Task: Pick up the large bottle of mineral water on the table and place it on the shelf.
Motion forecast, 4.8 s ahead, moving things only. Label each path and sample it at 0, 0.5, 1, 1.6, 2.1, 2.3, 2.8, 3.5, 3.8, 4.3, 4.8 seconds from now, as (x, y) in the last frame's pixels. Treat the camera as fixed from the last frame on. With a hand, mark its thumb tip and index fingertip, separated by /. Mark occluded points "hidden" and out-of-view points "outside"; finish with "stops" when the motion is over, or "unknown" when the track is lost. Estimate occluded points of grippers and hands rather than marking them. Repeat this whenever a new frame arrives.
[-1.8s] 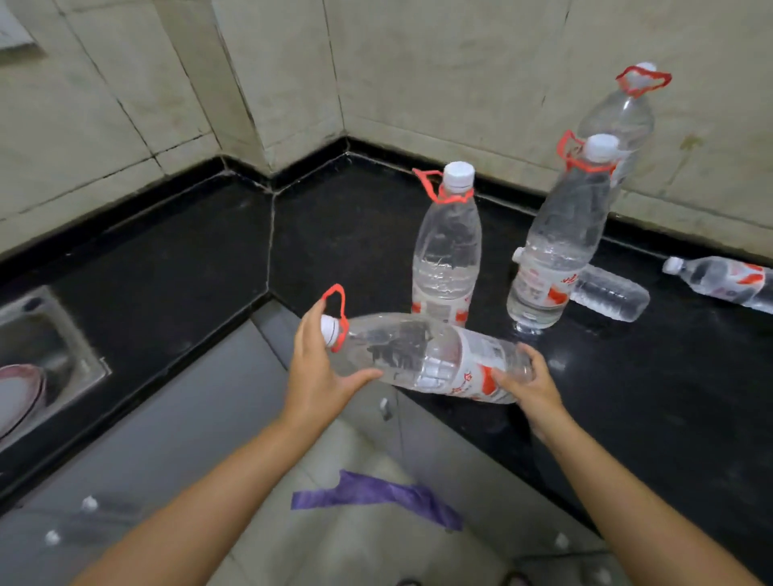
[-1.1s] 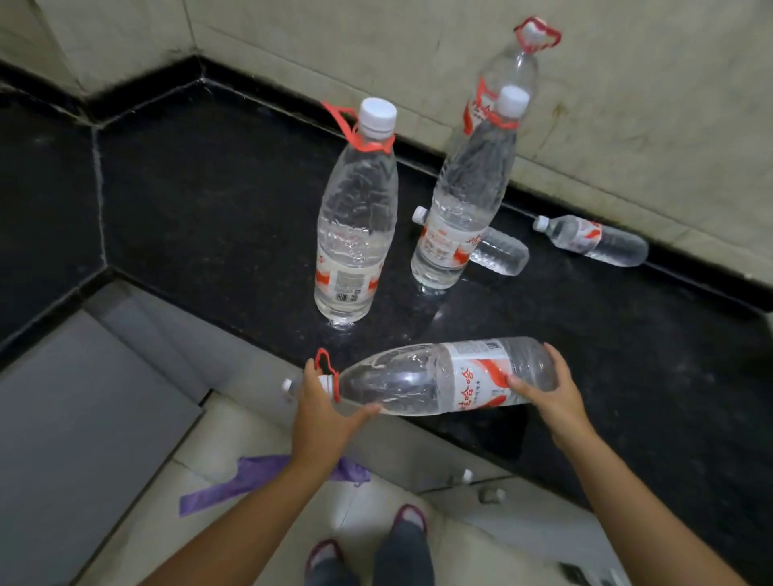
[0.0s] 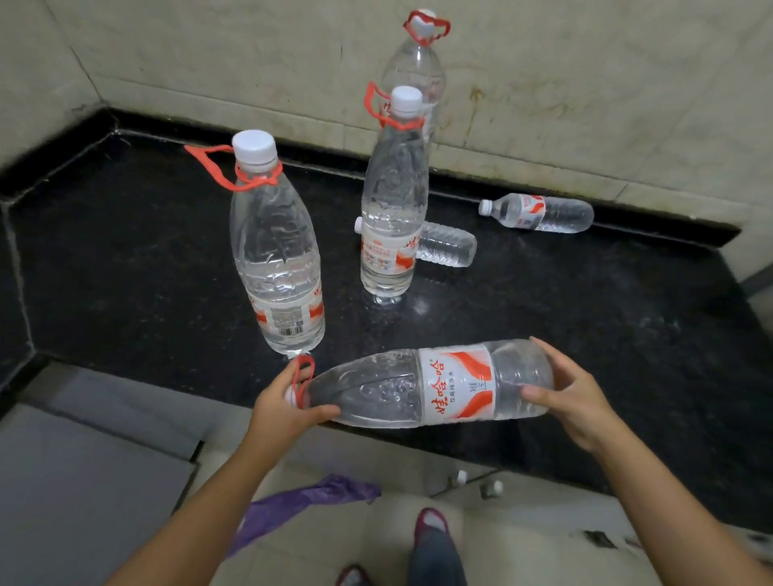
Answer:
large water bottle with red handle: (423, 385) outside outside outside outside outside outside outside outside outside outside
left hand: (335, 415)/(309, 357) (602, 434)/(548, 335) outside outside outside outside outside outside outside outside outside
right hand: (505, 400)/(519, 339) outside unknown

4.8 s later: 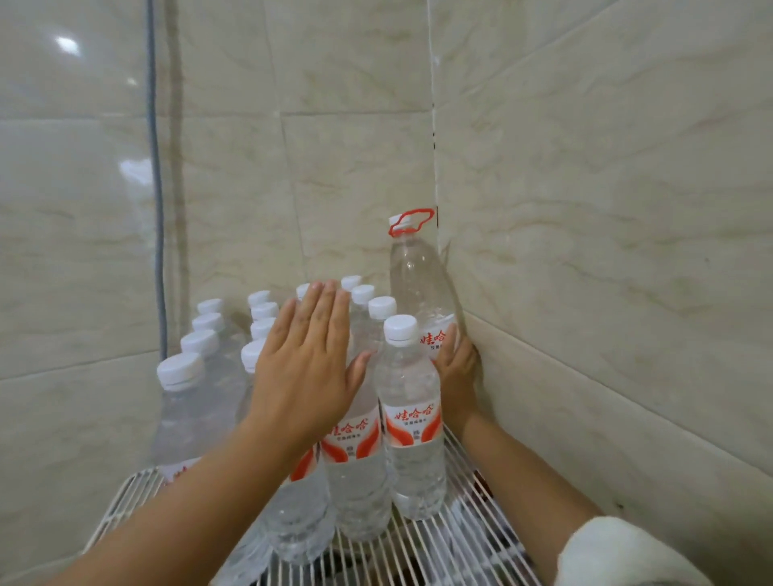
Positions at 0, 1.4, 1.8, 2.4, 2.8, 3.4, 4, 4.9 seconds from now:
large water bottle with red handle: (424, 308) (430, 307) (429, 306) (420, 285) stops
left hand: (369, 324)/(325, 301) (413, 345)/(392, 284) (410, 345)/(391, 285) (398, 377)/(354, 321) outside unknown
right hand: (435, 337)/(441, 351) (411, 368)/(457, 348) (419, 364)/(462, 346) (449, 409)/(456, 409) outside/(191, 564) unknown

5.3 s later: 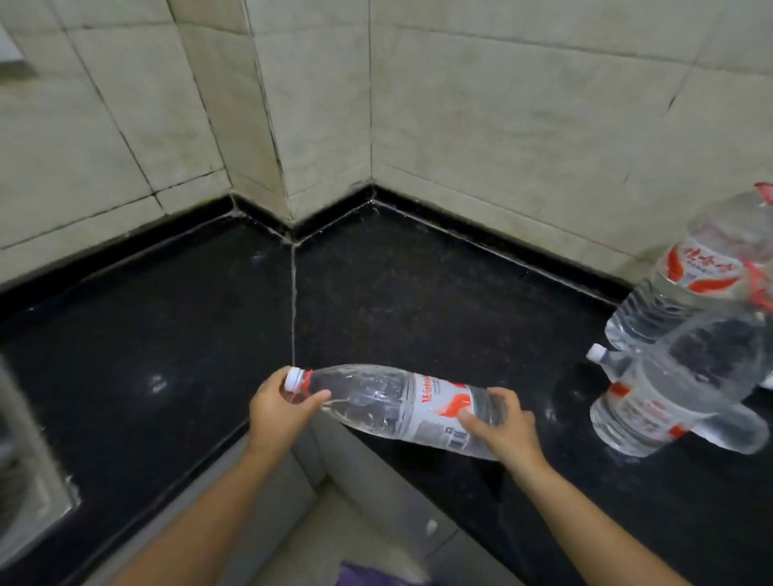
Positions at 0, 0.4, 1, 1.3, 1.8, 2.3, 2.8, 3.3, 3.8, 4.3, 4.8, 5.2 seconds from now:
large water bottle with red handle: (405, 407) (412, 442) (419, 436) (514, 441) outside hidden hidden hidden hidden hidden hidden hidden
left hand: (325, 395)/(308, 384) (324, 429)/(310, 425) (348, 424)/(329, 417) (456, 427)/(434, 409) outside unknown
right hand: (456, 418)/(480, 394) (479, 430)/(495, 429) (482, 447)/(520, 423) (646, 510)/(703, 485) unknown

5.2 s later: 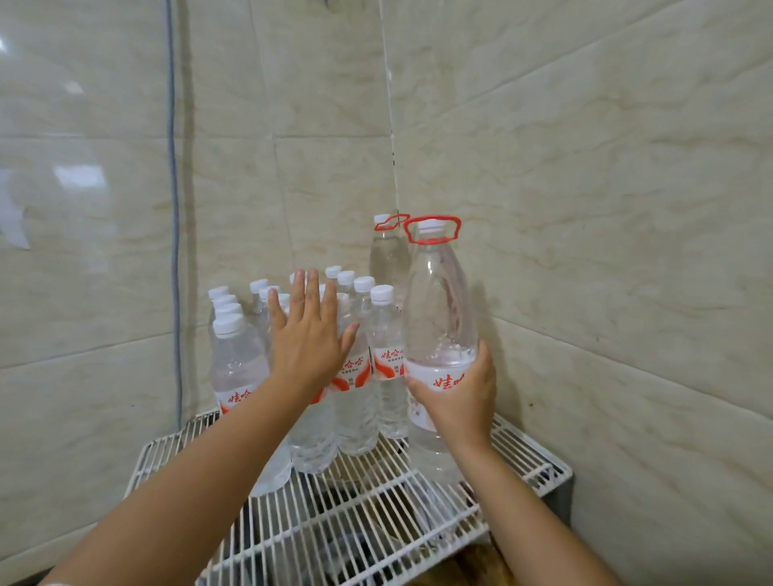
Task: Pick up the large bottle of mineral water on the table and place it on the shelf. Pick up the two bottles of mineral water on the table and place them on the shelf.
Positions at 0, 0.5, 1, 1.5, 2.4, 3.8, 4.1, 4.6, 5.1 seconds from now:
large water bottle with red handle: (440, 348) (465, 318) (464, 318) (456, 310) (427, 296) hidden hidden hidden hidden
left hand: (357, 313)/(328, 266) (369, 317)/(338, 272) (382, 316)/(358, 268) (404, 313)/(364, 271) (383, 312)/(354, 277) unknown
right hand: (401, 378)/(473, 332) (433, 343)/(492, 318) (427, 346)/(487, 316) (421, 342)/(469, 316) (377, 325)/(424, 317) unknown

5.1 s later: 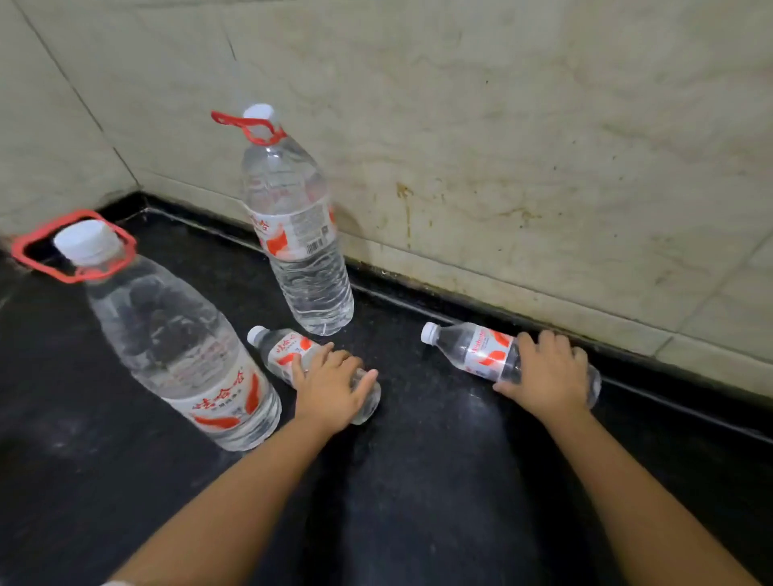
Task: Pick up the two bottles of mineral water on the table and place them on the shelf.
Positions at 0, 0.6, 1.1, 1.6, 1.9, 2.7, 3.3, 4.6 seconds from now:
small water bottle: (314, 369) (339, 548) outside outside hidden hidden hidden hidden
small water bottle: (507, 360) outside outside outside hidden hidden hidden hidden
left hand: (374, 366)/(362, 364) outside outside/(318, 509) outside unknown
right hand: (494, 377)/(521, 335) outside outside outside unknown

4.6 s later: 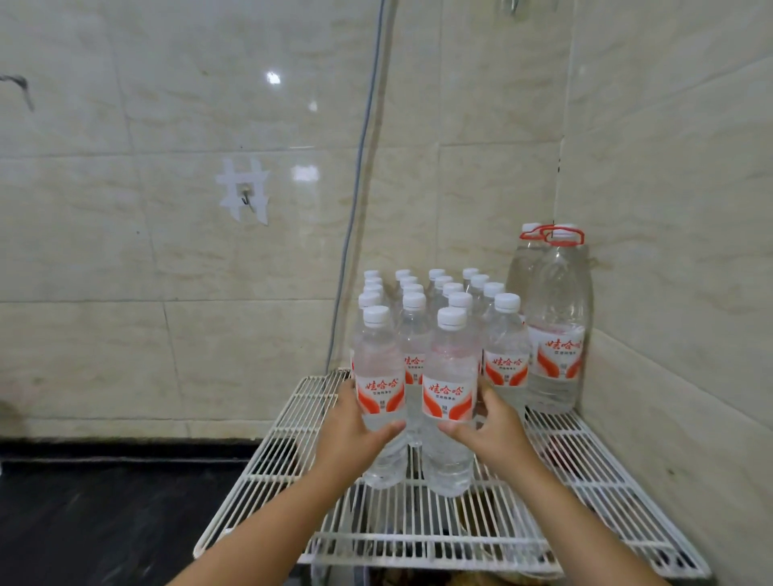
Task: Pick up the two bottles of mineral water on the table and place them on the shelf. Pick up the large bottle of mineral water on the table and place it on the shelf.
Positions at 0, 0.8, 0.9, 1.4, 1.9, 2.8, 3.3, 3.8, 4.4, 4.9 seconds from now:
small water bottle: (380, 396) (365, 390) (364, 389) (365, 390) (359, 391) hidden hidden hidden hidden hidden
small water bottle: (449, 400) (416, 391) (415, 391) (413, 391) (408, 393) hidden hidden hidden hidden hidden
left hand: (404, 421)/(370, 379) (388, 415)/(357, 372) (388, 416)/(359, 372) (386, 421)/(363, 376) (332, 449)/(321, 409) outside outside outside outside outside
right hand: (433, 419)/(451, 373) (402, 411)/(418, 363) (401, 413)/(417, 362) (406, 414)/(419, 371) (384, 455)/(408, 402) outside outside outside outside outside

